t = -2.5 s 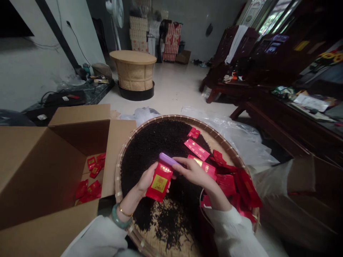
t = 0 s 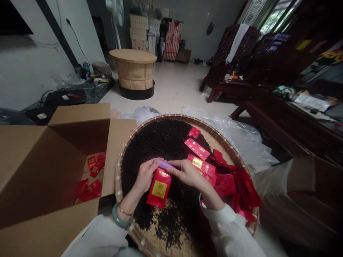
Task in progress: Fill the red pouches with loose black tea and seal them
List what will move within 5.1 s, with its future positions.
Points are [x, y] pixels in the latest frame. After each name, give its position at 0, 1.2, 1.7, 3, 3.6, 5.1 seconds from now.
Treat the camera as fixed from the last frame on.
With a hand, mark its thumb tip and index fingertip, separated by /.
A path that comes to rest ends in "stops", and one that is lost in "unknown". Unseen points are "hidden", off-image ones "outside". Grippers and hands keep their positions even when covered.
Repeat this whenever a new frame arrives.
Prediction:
purple handheld heat sealer: [167, 166] [167, 166] [167, 163] [179, 161] stops
red pouch with gold label: [159, 188] [159, 188] [159, 184] [164, 184] [84, 150] hidden
red pouch with gold label: [202, 166] [202, 166] [202, 166] [202, 166] [202, 166] [166, 169]
left hand: [160, 160]/[163, 160] [160, 161]/[163, 160] [162, 160]/[166, 163] [162, 160]/[166, 159] [149, 158]/[152, 155] [166, 167]/[168, 164]
right hand: [165, 169]/[160, 164] [165, 168]/[160, 165] [166, 166]/[162, 167] [166, 163]/[168, 167] [164, 153]/[158, 153] [175, 162]/[174, 149]

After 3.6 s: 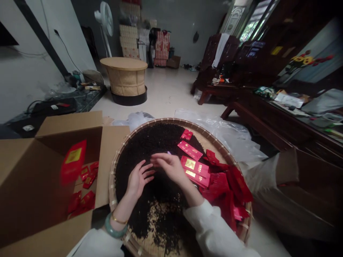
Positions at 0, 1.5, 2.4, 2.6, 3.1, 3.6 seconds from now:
red pouch with gold label: [195, 166] [159, 173] [156, 187] [160, 179] [162, 185] [155, 196]
left hand: [143, 164]/[146, 160] [160, 171]/[162, 168] [160, 171]/[170, 183] [163, 173]/[169, 181] [165, 178]/[167, 167] [167, 182]/[173, 180]
right hand: [157, 157]/[151, 158] [168, 166]/[166, 153] [165, 175]/[167, 182] [164, 180]/[165, 184] [160, 184]/[172, 193] [162, 187]/[160, 198]

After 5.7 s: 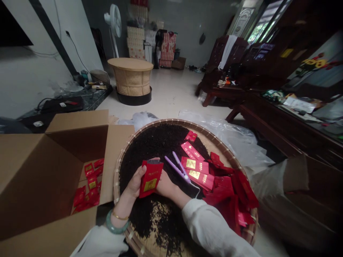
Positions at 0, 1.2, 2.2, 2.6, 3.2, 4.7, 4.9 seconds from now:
red pouch with gold label: [151, 179] [150, 179] [151, 178] [155, 179] [156, 185] [159, 190] [160, 189]
handful of loose black tea: hidden [168, 174] [172, 171] [174, 165] [161, 168] hidden hidden
left hand: [148, 166]/[158, 159] [152, 169]/[151, 171] [149, 174]/[149, 174] [154, 175]/[155, 177] [157, 179]/[158, 181] [154, 179]/[160, 181] [153, 179]/[159, 183]
right hand: [146, 184]/[145, 179] [167, 163]/[166, 161] [175, 161]/[172, 160] [177, 155]/[175, 155] [166, 160]/[161, 155] [163, 180]/[166, 179] [170, 171]/[170, 170]

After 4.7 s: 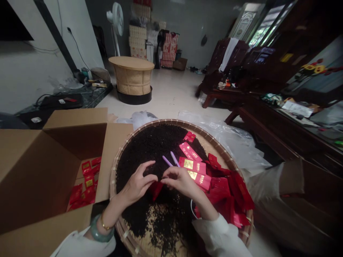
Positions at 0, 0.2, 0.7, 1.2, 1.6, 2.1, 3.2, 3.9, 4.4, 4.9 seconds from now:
purple handheld heat sealer: [173, 162] [173, 162] [173, 162] [173, 162] [173, 162] [173, 162] [173, 162] [171, 162] [171, 169] [167, 169]
red pouch with gold label: [156, 189] [156, 188] [155, 188] [159, 187] [159, 180] [162, 179] [162, 188] [158, 180] [159, 182] [158, 186]
left hand: [151, 178]/[157, 180] [150, 178]/[156, 182] [149, 182]/[158, 178] [163, 192]/[163, 182] [163, 195]/[162, 184] [163, 199]/[164, 184] [165, 172]/[162, 176] [165, 181]/[165, 173] [166, 185]/[167, 176] [167, 188]/[167, 180]
right hand: [160, 180]/[163, 179] [167, 171]/[167, 169] [163, 185]/[161, 187] [166, 169]/[166, 170] [165, 171]/[168, 174] [172, 177]/[173, 177] [162, 171]/[165, 175] [170, 166]/[174, 155] [168, 178]/[167, 166] [165, 174]/[161, 170]

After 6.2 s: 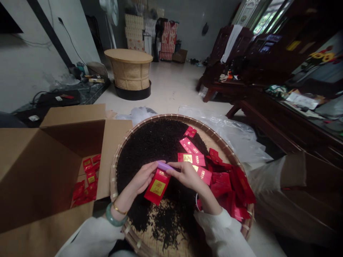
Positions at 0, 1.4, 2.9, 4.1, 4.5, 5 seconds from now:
purple handheld heat sealer: [167, 168] [168, 165] [173, 156] [173, 169] stops
red pouch with gold label: [158, 186] [159, 184] [158, 179] [158, 180] [94, 169] [85, 198]
left hand: [159, 163]/[165, 162] [166, 175]/[168, 173] [162, 167]/[164, 166] [155, 158]/[159, 161] [145, 158]/[149, 155] [152, 161]/[155, 158]
right hand: [165, 170]/[162, 170] [167, 167]/[164, 163] [171, 160]/[170, 157] [166, 163]/[166, 167] [155, 166]/[150, 150] [198, 159]/[201, 150]

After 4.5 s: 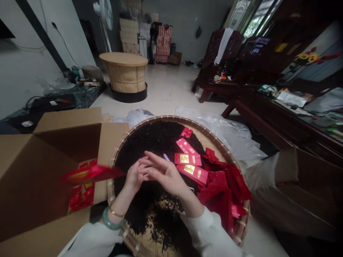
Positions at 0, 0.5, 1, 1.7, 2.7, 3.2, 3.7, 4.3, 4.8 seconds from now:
red pouch with gold label: [91, 173] [82, 203] stops
red pouch with gold label: [188, 159] [187, 155] [160, 172] [157, 186] [158, 184] [158, 189] [154, 189] [150, 185] [152, 179]
left hand: [143, 160]/[146, 157] [150, 163]/[152, 160] [159, 169]/[162, 169] [158, 166]/[165, 172] [162, 172]/[162, 177] [166, 182]/[163, 183] [164, 177]/[168, 178] [156, 170]/[160, 167] [151, 163]/[156, 156]
right hand: [151, 168]/[146, 152] [195, 159]/[198, 150] [168, 162]/[163, 152] [162, 171]/[164, 178] [159, 191]/[160, 192] [159, 194]/[165, 201] [161, 183]/[160, 186] [172, 161]/[167, 164] [148, 200]/[149, 178]

